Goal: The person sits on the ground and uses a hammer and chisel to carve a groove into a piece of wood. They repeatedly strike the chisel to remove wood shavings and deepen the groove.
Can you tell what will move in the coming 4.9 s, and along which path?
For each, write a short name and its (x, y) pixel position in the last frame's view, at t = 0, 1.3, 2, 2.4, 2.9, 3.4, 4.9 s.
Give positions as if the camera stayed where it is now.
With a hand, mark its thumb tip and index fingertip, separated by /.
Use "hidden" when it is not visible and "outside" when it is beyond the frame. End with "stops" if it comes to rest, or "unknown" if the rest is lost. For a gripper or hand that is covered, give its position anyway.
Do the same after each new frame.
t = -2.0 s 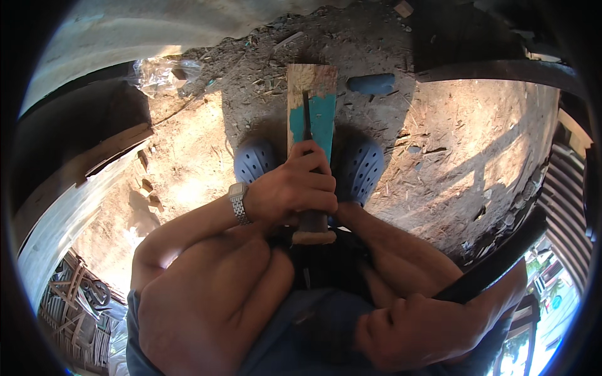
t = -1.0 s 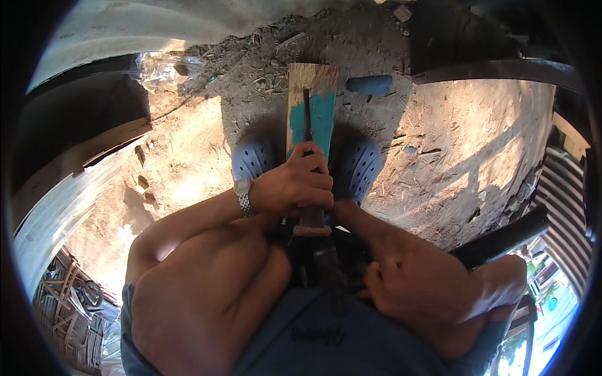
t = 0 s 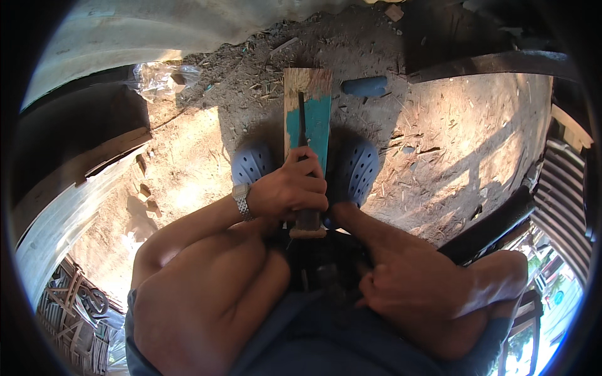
ball-peen hammer with long black handle: (423, 266) (412, 256) (409, 262) (410, 260) (410, 257) (412, 254) (409, 277)
left hand: (306, 209)/(318, 206) (297, 215)/(302, 214) (305, 213)/(311, 211) (308, 214)/(315, 212) (303, 214)/(310, 211) (302, 213)/(311, 209) (306, 204)/(312, 205)
right hand: (372, 297)/(389, 285) (368, 292)/(379, 284) (365, 298)/(375, 289) (363, 297)/(376, 288) (362, 292)/(373, 282) (365, 290)/(379, 287) (354, 322)/(376, 303)

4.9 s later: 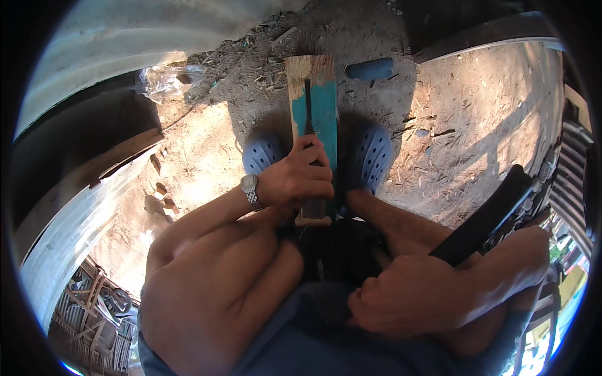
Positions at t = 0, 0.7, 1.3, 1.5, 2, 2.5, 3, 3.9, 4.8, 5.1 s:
chisel with wooden handle: (310, 155) (272, 126) (271, 82) (297, 124) (296, 135) (302, 157) (312, 163) (328, 159) (324, 159) (322, 163)
ball-peen hammer with long black handle: (423, 269) (420, 189) (391, 153) (391, 152) (393, 150) (391, 145) (388, 148) (447, 293) (431, 296) (432, 289)
left hand: (316, 192)/(322, 193) (298, 147)/(284, 155) (296, 117)/(286, 120) (310, 181)/(303, 164) (309, 184)/(307, 168) (305, 210)/(314, 197) (325, 194)/(322, 185) (345, 185)/(335, 177) (338, 179)/(332, 176) (336, 181)/(330, 179)
right hand: (363, 316)/(387, 296) (372, 204)/(385, 192) (376, 148)/(386, 146) (374, 148)/(384, 147) (376, 149)/(382, 143) (376, 143)/(382, 140) (379, 139)/(385, 144) (365, 331)/(399, 308) (363, 326)/(395, 303) (363, 325)/(394, 301)

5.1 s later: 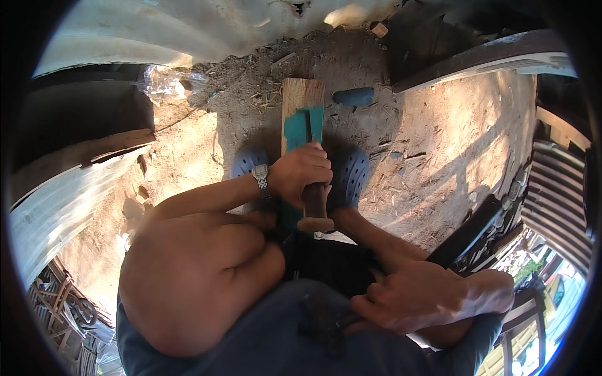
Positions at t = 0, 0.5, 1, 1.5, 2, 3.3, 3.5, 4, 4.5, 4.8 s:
ball-peen hammer with long black handle: (418, 276) (432, 274) (435, 254) (418, 246) (408, 268) (411, 263) (425, 245) (423, 254) (425, 251) (430, 251)
left hand: (323, 189)/(319, 186) (327, 200)/(327, 188) (329, 200)/(328, 190) (326, 200)/(326, 190) (322, 201)/(320, 194) (325, 195)/(320, 190) (326, 186)/(322, 179) (324, 206)/(322, 196) (328, 205)/(325, 194) (330, 204)/(327, 192)
right hand: (355, 315)/(382, 292) (352, 299)/(380, 282) (352, 294)/(380, 278) (351, 298)/(377, 282) (355, 296)/(380, 281) (359, 296)/(382, 287) (358, 294)/(381, 286) (366, 293)/(386, 283) (366, 298)/(388, 282) (375, 292)/(390, 279)

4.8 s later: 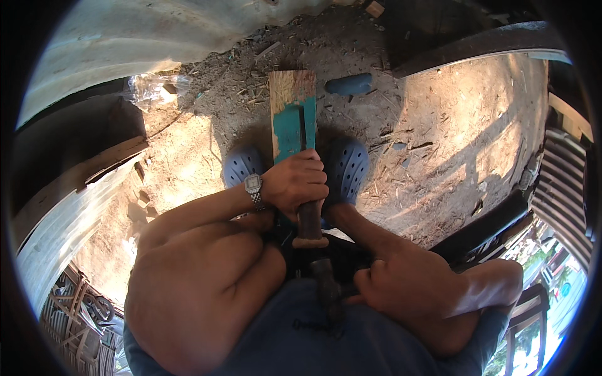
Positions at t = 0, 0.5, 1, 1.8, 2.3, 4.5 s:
chisel with wooden handle: (306, 178) (311, 178) (306, 178) (298, 177) (301, 177) (282, 182)
ball-peen hammer with long black handle: (423, 261) (424, 281) (425, 278) (413, 281) (409, 275) (392, 195)
left hand: (319, 207)/(314, 196) (313, 214)/(319, 195) (311, 213)/(314, 194) (312, 206)/(305, 198) (311, 208)/(309, 196) (292, 215)/(289, 201)
right hand: (363, 303)/(379, 289) (353, 312)/(383, 293) (358, 322)/(384, 304) (359, 314)/(381, 297) (351, 314)/(371, 300) (360, 191)/(377, 197)

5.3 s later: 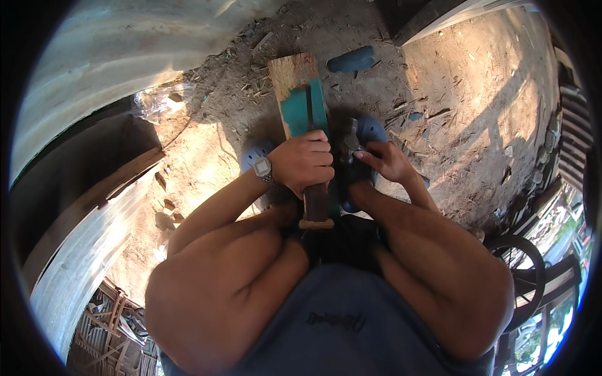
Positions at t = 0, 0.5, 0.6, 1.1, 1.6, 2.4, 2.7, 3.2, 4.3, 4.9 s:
chisel with wooden handle: (312, 159) (319, 183) (315, 159) (315, 147) (323, 165) (331, 164) stops
ball-peen hammer with long black handle: (388, 163) (388, 162) (387, 162) (387, 160) (440, 183) (436, 276) (437, 264) (452, 262) (450, 234) (443, 280)
left hand: (324, 187)/(321, 175) (322, 220)/(323, 202) (321, 200)/(321, 182) (328, 184)/(325, 165) (329, 197)/(330, 181) (344, 191)/(339, 180) (341, 193)/(336, 180) (343, 191)/(337, 181) (339, 194)/(338, 181) (334, 195)/(336, 180)
right hand: (358, 156)/(371, 158) (357, 156)/(372, 159) (358, 156)/(374, 159) (359, 158)/(372, 159) (402, 190)/(415, 185) (391, 286)/(403, 271) (394, 290)/(406, 277) (402, 295)/(412, 284) (400, 299)/(415, 295) (393, 309)/(408, 303)

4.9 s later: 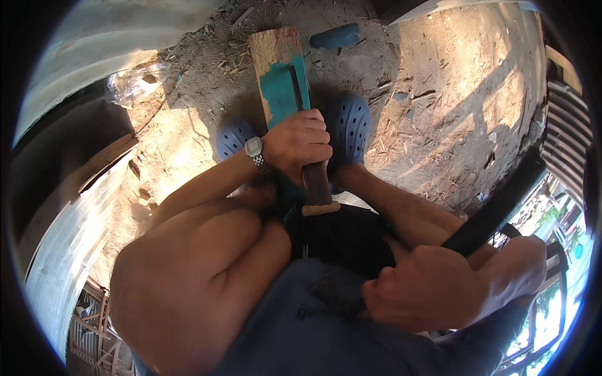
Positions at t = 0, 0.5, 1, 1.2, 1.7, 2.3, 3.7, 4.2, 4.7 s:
chisel with wooden handle: (309, 141) (299, 119) (286, 147) (286, 132) (291, 130) (286, 129) (282, 140) (302, 138) (295, 135)
ball-peen hammer with long black handle: (436, 263) (433, 264) (452, 182) (440, 162) (424, 163) (415, 132) (382, 97) (462, 202) (447, 247)
left hand: (315, 178)/(317, 161) (313, 155)/(310, 139) (300, 181)/(296, 166) (295, 170)/(296, 156) (290, 164)/(293, 148) (291, 171)/(303, 153) (280, 164)/(290, 151) (303, 153)/(308, 137) (309, 145)/(310, 132)
right hand: (385, 295)/(400, 289) (372, 300)/(390, 284) (394, 213)/(406, 198) (397, 152)/(408, 149) (390, 145)/(403, 149) (393, 120)/(397, 116) (377, 171)/(391, 158) (407, 223)/(416, 193) (372, 263)/(395, 226)

